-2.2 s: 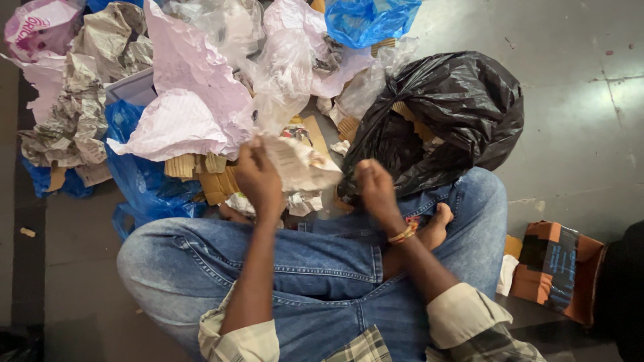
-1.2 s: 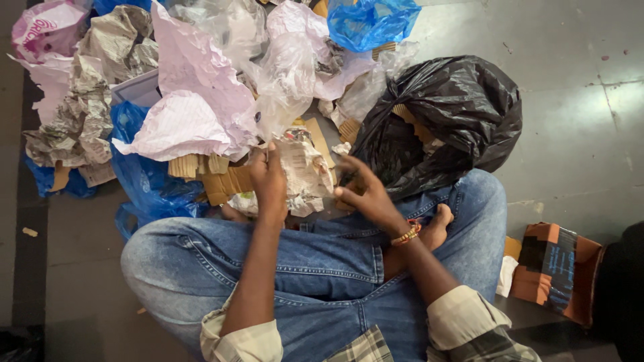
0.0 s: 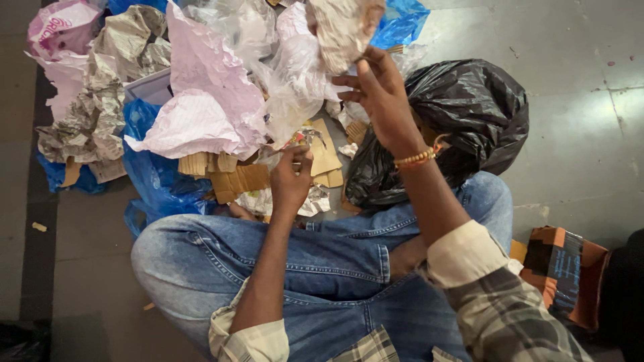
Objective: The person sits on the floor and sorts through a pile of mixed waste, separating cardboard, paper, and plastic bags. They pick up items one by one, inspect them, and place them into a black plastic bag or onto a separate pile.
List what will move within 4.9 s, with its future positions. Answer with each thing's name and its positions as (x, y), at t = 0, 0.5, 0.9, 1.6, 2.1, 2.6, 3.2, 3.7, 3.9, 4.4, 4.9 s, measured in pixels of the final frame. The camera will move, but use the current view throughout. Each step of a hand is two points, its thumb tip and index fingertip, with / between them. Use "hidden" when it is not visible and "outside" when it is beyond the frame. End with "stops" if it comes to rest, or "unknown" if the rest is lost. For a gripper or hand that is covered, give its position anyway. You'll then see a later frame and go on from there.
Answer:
crumpled beige paper sheet: (342, 30) (309, 44) stops
black garbage bag: (449, 126) (441, 126) (446, 126) (436, 122) stops
small translucent plastic bag: hidden hidden hidden (410, 152) (365, 161) (331, 169) (345, 153) (306, 150) (264, 149) (246, 154) (247, 187)
large translucent plastic bag: hidden hidden hidden hidden (388, 136) (396, 137) (396, 137) (396, 137) (390, 147) (362, 148) (342, 153)
left hand: (309, 157)/(306, 150) (310, 154)/(308, 147) (311, 156)/(307, 150) (322, 156)/(319, 151) (357, 192)/(349, 167) (300, 164)/(296, 163) (342, 176)/(327, 159) (260, 161)/(261, 153) (229, 165)/(224, 156) (299, 163)/(299, 134) (311, 158)/(310, 155)
right hand: (363, 69)/(357, 60) (426, 137)/(431, 133) (444, 131)/(455, 125) (429, 124)/(431, 118) (363, 174)/(363, 166) (376, 173)/(383, 167) (382, 168)/(386, 156) (387, 168)/(391, 158) (383, 167)/(402, 146) (374, 168)/(377, 157) (373, 172)/(375, 163)

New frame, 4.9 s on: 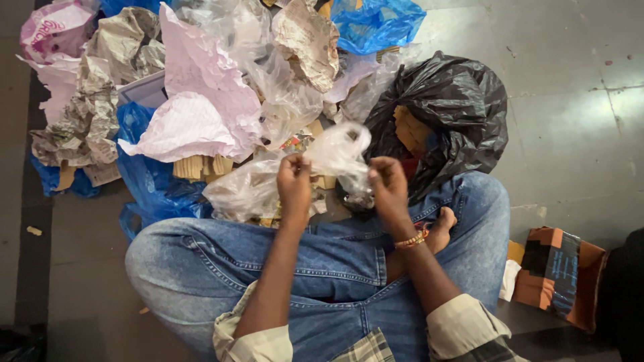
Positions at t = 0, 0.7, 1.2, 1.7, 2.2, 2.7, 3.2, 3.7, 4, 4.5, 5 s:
large translucent plastic bag: (339, 154) (337, 199) (359, 168) (350, 176) (344, 179) (341, 177) (258, 126) (69, 87) (164, 132) (149, 131) (149, 131)
crumpled newspaper piece: (357, 200) (357, 200) (357, 200) (357, 200) (357, 199) (358, 198) (358, 197) (360, 178) (358, 185) (377, 165) (359, 170)
large pale pink paper sheet: (205, 82) (205, 82) (205, 82) (205, 82) (205, 82) (205, 82) (205, 82) (205, 82) (213, 102) (225, 88) (225, 88)
left hand: (308, 159)/(307, 157) (311, 157)/(319, 159) (268, 151)/(274, 154) (320, 170)/(318, 162) (314, 160)/(326, 170) (286, 158)/(283, 157) (226, 157)/(221, 149) (190, 118)/(172, 81) (242, 137)/(229, 122) (260, 152)/(250, 134) (349, 195)/(339, 172)
right hand: (370, 173)/(372, 164) (352, 186)/(351, 167) (406, 166)/(399, 160) (380, 172)/(385, 167) (350, 189)/(356, 168) (393, 166)/(397, 156) (350, 205)/(354, 179) (356, 183)/(377, 154) (368, 198)/(356, 171) (374, 167)/(385, 154) (361, 177)/(360, 171)

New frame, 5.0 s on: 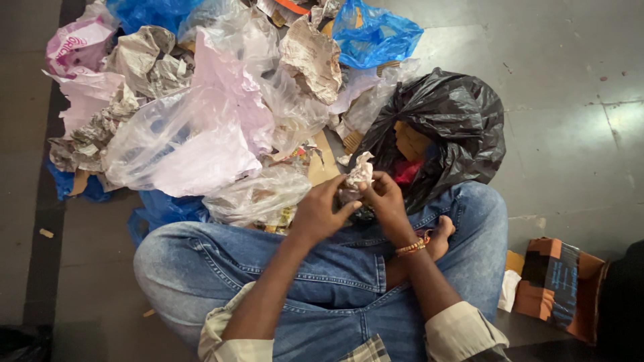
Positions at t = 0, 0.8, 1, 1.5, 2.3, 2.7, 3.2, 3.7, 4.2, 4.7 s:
crumpled newspaper piece: (358, 176) (336, 179) (322, 181) (349, 188) (377, 149) (337, 179) (220, 114) (172, 106) (218, 145) (193, 134)
red mesh bag: (408, 171) (408, 171) (408, 171) (408, 171) (408, 171) (408, 171) (408, 168) (395, 164) (357, 177) (348, 191)
large pale pink paper sheet: (228, 103) (228, 103) (228, 103) (228, 103) (228, 103) (228, 103) (228, 103) (228, 103) (218, 119) (221, 102)
left hand: (351, 200)/(341, 178) (300, 170)/(298, 166) (286, 170)/(274, 157) (334, 182)/(326, 165) (262, 155)/(263, 159) (340, 188)/(327, 164) (229, 122)/(178, 109) (198, 123)/(154, 106) (199, 130)/(189, 133) (338, 199)/(335, 180)
right hand: (363, 182)/(362, 177) (367, 181)/(362, 176) (361, 186)/(356, 181) (371, 180)/(367, 185) (406, 173)/(398, 170) (357, 191)/(347, 190) (370, 192)/(386, 167) (368, 181)/(372, 175) (353, 191)/(356, 176) (357, 187)/(352, 181)

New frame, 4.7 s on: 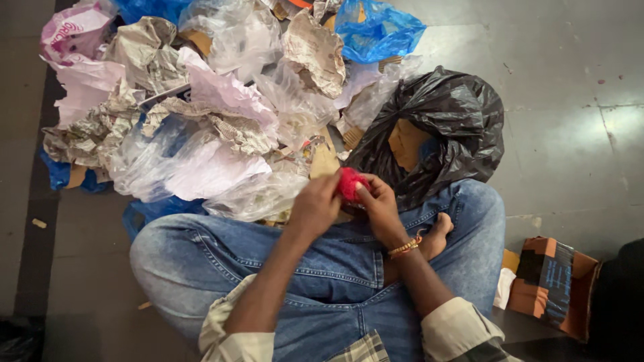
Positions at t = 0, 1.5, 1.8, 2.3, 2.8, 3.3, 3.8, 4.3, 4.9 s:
black garbage bag: (429, 136) (429, 136) (429, 136) (429, 136) (429, 136) (434, 138) (429, 134) (444, 130) (431, 141)
red mesh bag: (351, 185) (334, 212) (347, 202) (354, 194) (191, 87) (185, 92) stops
small blue plastic bag: (427, 150) (427, 150) (427, 150) (427, 150) (427, 150) (422, 152) (417, 155) (412, 158) (420, 168)
left hand: (340, 193)/(337, 175) (335, 179)/(332, 179) (333, 176)/(326, 179) (332, 180)/(328, 183) (192, 97)/(155, 82) (279, 137)/(279, 126) (309, 152)/(308, 142) (335, 171)/(336, 159) (343, 197)/(350, 175)
right hand: (358, 182)/(354, 176) (343, 202)/(345, 182) (371, 183)/(367, 180) (393, 177)/(389, 168) (390, 174)/(386, 167) (420, 139)/(432, 118) (426, 130)/(434, 125) (424, 144)/(425, 135) (417, 153)/(420, 144)

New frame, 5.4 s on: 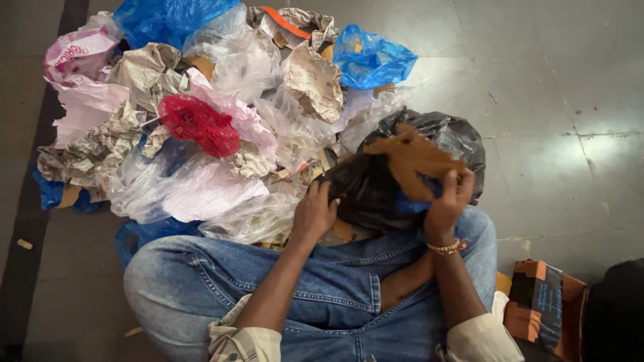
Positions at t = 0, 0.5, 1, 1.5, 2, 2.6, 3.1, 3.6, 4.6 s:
large torn corrugated cardboard piece: (414, 161) (417, 175) (372, 190) (339, 166) (317, 165) (236, 113) (167, 135) (191, 147) (191, 147)
small blue plastic bag: (417, 199) (425, 207) (400, 218) (370, 220) (361, 208) (360, 212) (356, 208) (346, 209) (328, 230)
left hand: (337, 202)/(328, 183) (314, 173)/(311, 165) (328, 174)/(319, 164) (331, 180)/(341, 179) (313, 179)/(311, 171) (219, 143)/(205, 129) (182, 154)/(121, 147) (334, 206)/(328, 198) (292, 182)/(299, 185)
right hand: (452, 173)/(448, 168) (460, 180)/(453, 181) (411, 180)/(401, 178) (374, 198)/(375, 187) (349, 210)/(351, 196) (358, 201)/(363, 192) (361, 200)/(367, 188) (358, 206)/(359, 199) (346, 217)/(343, 206)

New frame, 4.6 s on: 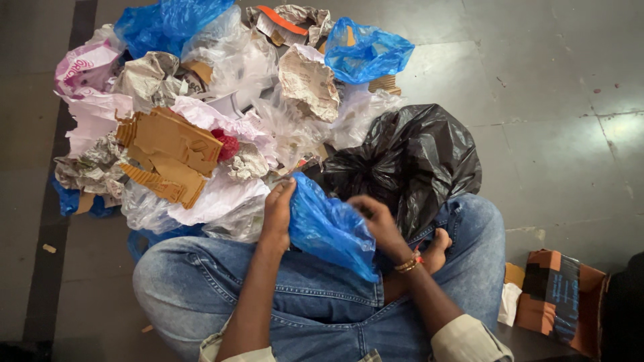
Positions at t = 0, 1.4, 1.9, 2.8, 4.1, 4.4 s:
small blue plastic bag: (330, 227) (236, 144) (285, 167) (291, 165) stops
small flat cardboard piece: hidden (399, 177) (399, 177) (399, 177) (393, 195) (363, 222)
left hand: (292, 180)/(300, 182) (232, 166)/(204, 143) (271, 178)/(270, 164) (341, 201)/(338, 192) (322, 190)/(310, 170) (341, 202)/(336, 204)
right hand: (348, 213)/(345, 202) (398, 186)/(408, 166) (409, 164)/(415, 150) (348, 217)/(347, 203) (402, 198)/(411, 198) (371, 234)/(376, 222)

